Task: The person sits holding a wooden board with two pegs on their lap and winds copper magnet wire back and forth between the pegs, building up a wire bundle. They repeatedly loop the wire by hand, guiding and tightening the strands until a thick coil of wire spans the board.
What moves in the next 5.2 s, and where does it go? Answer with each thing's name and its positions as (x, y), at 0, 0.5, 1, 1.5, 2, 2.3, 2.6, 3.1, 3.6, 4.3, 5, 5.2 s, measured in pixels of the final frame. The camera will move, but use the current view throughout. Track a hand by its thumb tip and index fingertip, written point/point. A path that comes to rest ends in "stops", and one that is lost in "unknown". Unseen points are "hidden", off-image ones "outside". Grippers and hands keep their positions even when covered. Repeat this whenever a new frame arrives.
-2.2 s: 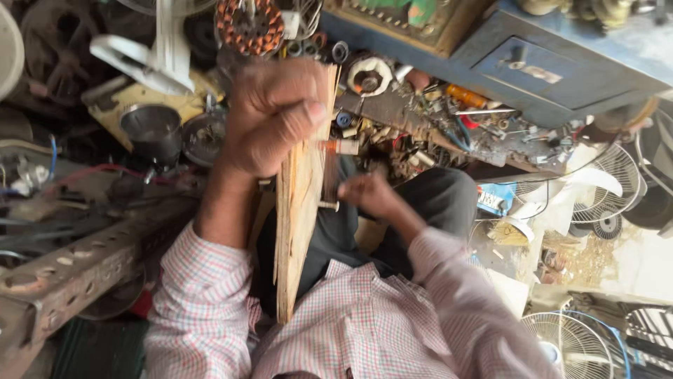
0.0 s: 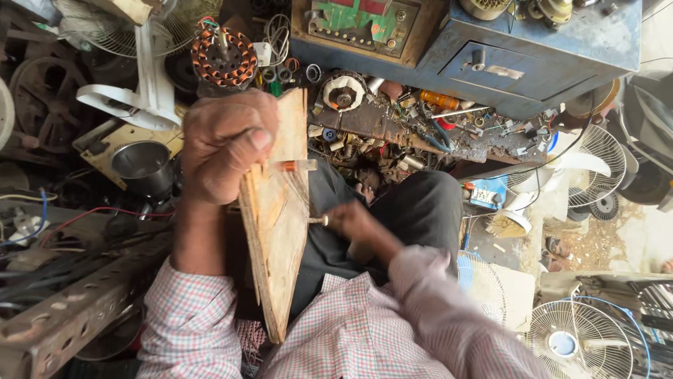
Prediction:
wooden board with two pegs: (278, 211) (299, 206) (298, 201) (282, 198) (286, 206) (286, 203) (289, 207) (289, 201) (280, 197) (278, 196) (282, 206) (283, 207)
copper wire coil: (299, 189) (311, 190) (315, 186) (303, 189) (302, 193) (304, 192) (304, 190) (308, 189) (297, 192) (293, 187) (301, 182) (299, 164)
left hand: (265, 133)/(252, 157) (289, 143)/(277, 159) (287, 134)/(276, 155) (265, 123)/(259, 148) (280, 142)/(267, 165) (274, 136)/(267, 158) (283, 142)/(272, 160) (283, 141)/(270, 163) (257, 136)/(255, 158) (254, 125)/(250, 152) (274, 125)/(261, 152) (282, 129)/(268, 151)
right hand: (313, 212)/(310, 209) (309, 134)/(321, 140) (317, 273)/(319, 270) (323, 233)/(328, 237) (312, 168)/(315, 158) (321, 272)/(319, 266) (312, 148)/(319, 151) (339, 199)/(332, 196) (324, 227)/(328, 239) (331, 203)/(332, 202) (327, 227)/(334, 217) (326, 194)/(316, 174)

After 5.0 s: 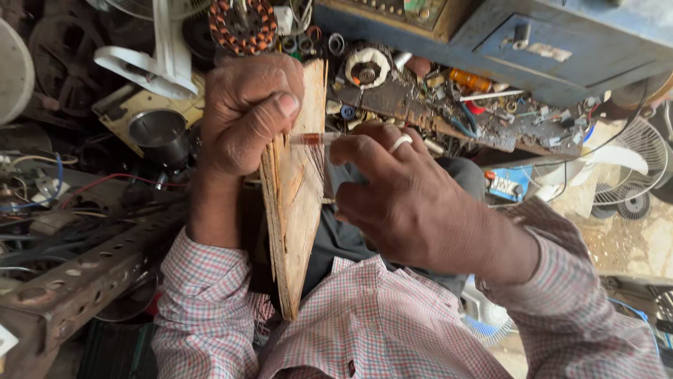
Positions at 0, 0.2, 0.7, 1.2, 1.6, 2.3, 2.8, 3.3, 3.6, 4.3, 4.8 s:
wooden board with two pegs: (296, 187) (297, 189) (281, 179) (297, 183) (284, 175) (289, 172) (284, 173) (290, 180) (288, 174) (294, 173) (285, 172)
copper wire coil: (318, 163) (316, 143) (310, 167) (317, 168) (311, 168) (313, 165) (310, 170) (311, 172) (313, 167) (319, 162) (310, 170)
left hand: (292, 98)/(276, 128) (301, 103)/(284, 127) (257, 93)/(253, 126) (291, 106)/(275, 135) (266, 94)/(262, 126) (276, 89)/(268, 121) (265, 90)/(260, 124) (278, 100)/(266, 131) (276, 97)/(270, 127) (287, 98)/(277, 127) (262, 89)/(261, 122)
right hand: (343, 212)/(351, 202) (344, 178)/(334, 155) (330, 190)/(337, 189) (328, 109)/(333, 115) (332, 242)/(325, 238) (333, 255)/(326, 254) (328, 214)/(334, 215) (331, 158)/(340, 163) (333, 256)/(330, 252) (341, 223)/(337, 225) (333, 223)/(333, 218)

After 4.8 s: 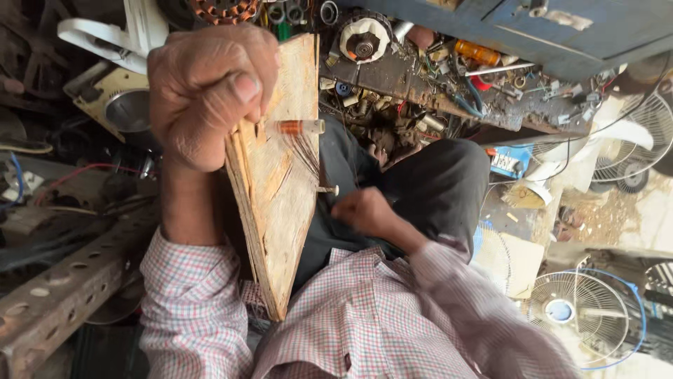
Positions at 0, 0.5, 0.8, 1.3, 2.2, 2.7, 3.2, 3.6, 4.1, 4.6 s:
wooden board with two pegs: (277, 174) (280, 182) (292, 178) (271, 171) (228, 150) (258, 164) (246, 170) (241, 175) (271, 191) (247, 174)
copper wire coil: (305, 155) (305, 153) (317, 155) (296, 152) (265, 150) (274, 149) (287, 147) (291, 143) (309, 161) (301, 144)
left hand: (245, 79)/(246, 114) (264, 77)/(253, 116) (281, 87)/(268, 115) (227, 74)/(229, 109) (106, 93)/(136, 95) (162, 62)/(182, 90) (167, 63)/(188, 94) (170, 58)/(190, 94) (252, 82)/(247, 115) (199, 48)/(213, 89)
right hand: (330, 210)/(330, 205) (325, 164)/(330, 165) (330, 231)/(325, 226) (323, 210)/(330, 210) (305, 261)/(303, 256) (338, 186)/(332, 185) (334, 198)/(330, 200) (327, 177)/(328, 176) (322, 90)/(322, 88) (325, 237)/(324, 233)

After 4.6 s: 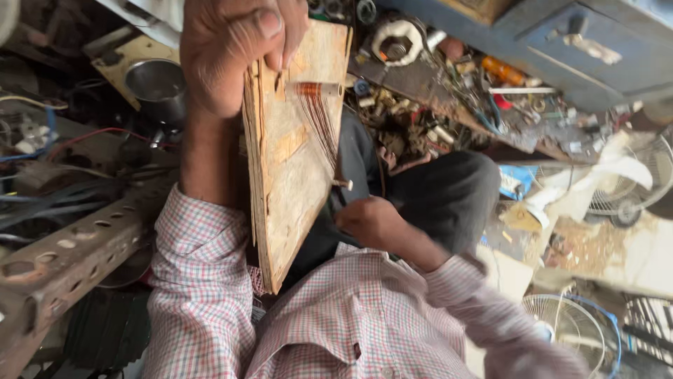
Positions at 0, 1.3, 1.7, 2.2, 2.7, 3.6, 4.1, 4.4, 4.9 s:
wooden board with two pegs: (292, 147) (306, 153) (322, 156) (312, 156) (320, 158) (329, 158) (321, 158) (333, 160) (318, 155)
copper wire coil: (323, 132) (322, 137) (350, 137) (330, 141) (328, 139) (334, 142) (325, 141) (349, 142) (326, 138)
left hand: (274, 18)/(272, 60) (283, 32)/(280, 74) (321, 50)/(306, 86) (298, 43)/(292, 81) (316, 46)/(301, 89) (328, 47)/(312, 87) (314, 45)/(297, 88) (330, 53)/(313, 89) (306, 39)/(295, 81)
right hand: (334, 225)/(332, 222) (355, 153)/(350, 156) (385, 167)/(373, 140) (339, 214)/(340, 211) (350, 157)/(356, 169) (364, 244)/(350, 245) (347, 178)/(350, 177) (362, 207)/(359, 197) (347, 217)/(347, 218)

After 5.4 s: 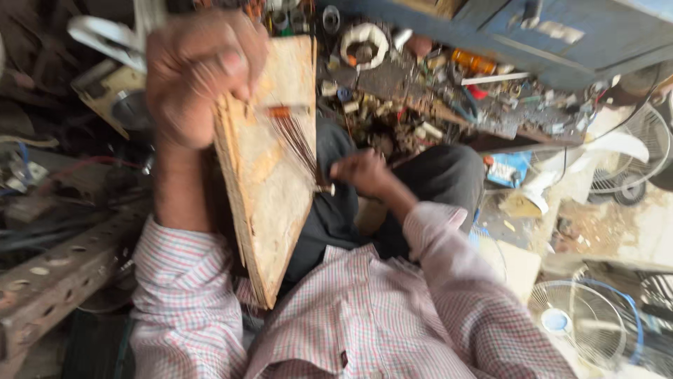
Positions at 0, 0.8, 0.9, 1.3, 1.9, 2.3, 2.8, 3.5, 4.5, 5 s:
wooden board with two pegs: (269, 164) (266, 159) (272, 160) (275, 167) (266, 165) (265, 158) (261, 159) (253, 162) (264, 160) (255, 155)
copper wire coil: (299, 147) (297, 144) (300, 144) (298, 146) (296, 145) (296, 140) (292, 142) (274, 146) (293, 142) (275, 148)
left hand: (238, 49)/(239, 93) (227, 49)/(234, 90) (238, 51)/(242, 89) (242, 55)/(240, 95) (221, 53)/(229, 92) (225, 36)/(236, 71) (207, 42)/(214, 77) (176, 51)/(187, 82) (211, 44)/(219, 83) (171, 48)/(191, 80)
right hand: (322, 161)/(324, 154) (324, 211)/(325, 209) (323, 241)/(322, 239) (317, 146)/(323, 143) (349, 220)/(337, 209) (342, 198)/(336, 177) (363, 173)/(361, 153) (356, 186)/(353, 191) (351, 241)/(347, 240) (352, 203)/(340, 205)

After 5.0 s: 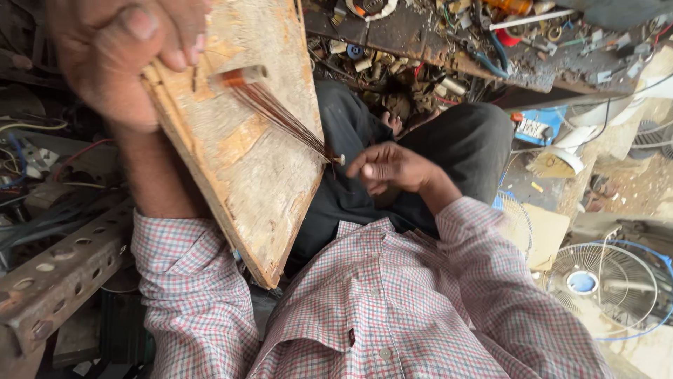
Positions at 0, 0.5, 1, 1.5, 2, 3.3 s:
wooden board with two pegs: (247, 132) (241, 131) (241, 133) (257, 130) (271, 148) (263, 140)
copper wire coil: (280, 117) (266, 126) (268, 122) (294, 109) (312, 121) (304, 116)
left hand: (132, 13)/(165, 50) (110, 33)/(146, 66) (96, 42)/(141, 42) (150, 18)/(191, 38) (223, 29)/(230, 72) (197, 12)/(217, 58)
right hand: (364, 172)/(353, 174) (362, 152)/(364, 144) (351, 152)/(349, 141) (346, 204)/(329, 189) (327, 49)/(351, 63) (319, 37)/(330, 49)

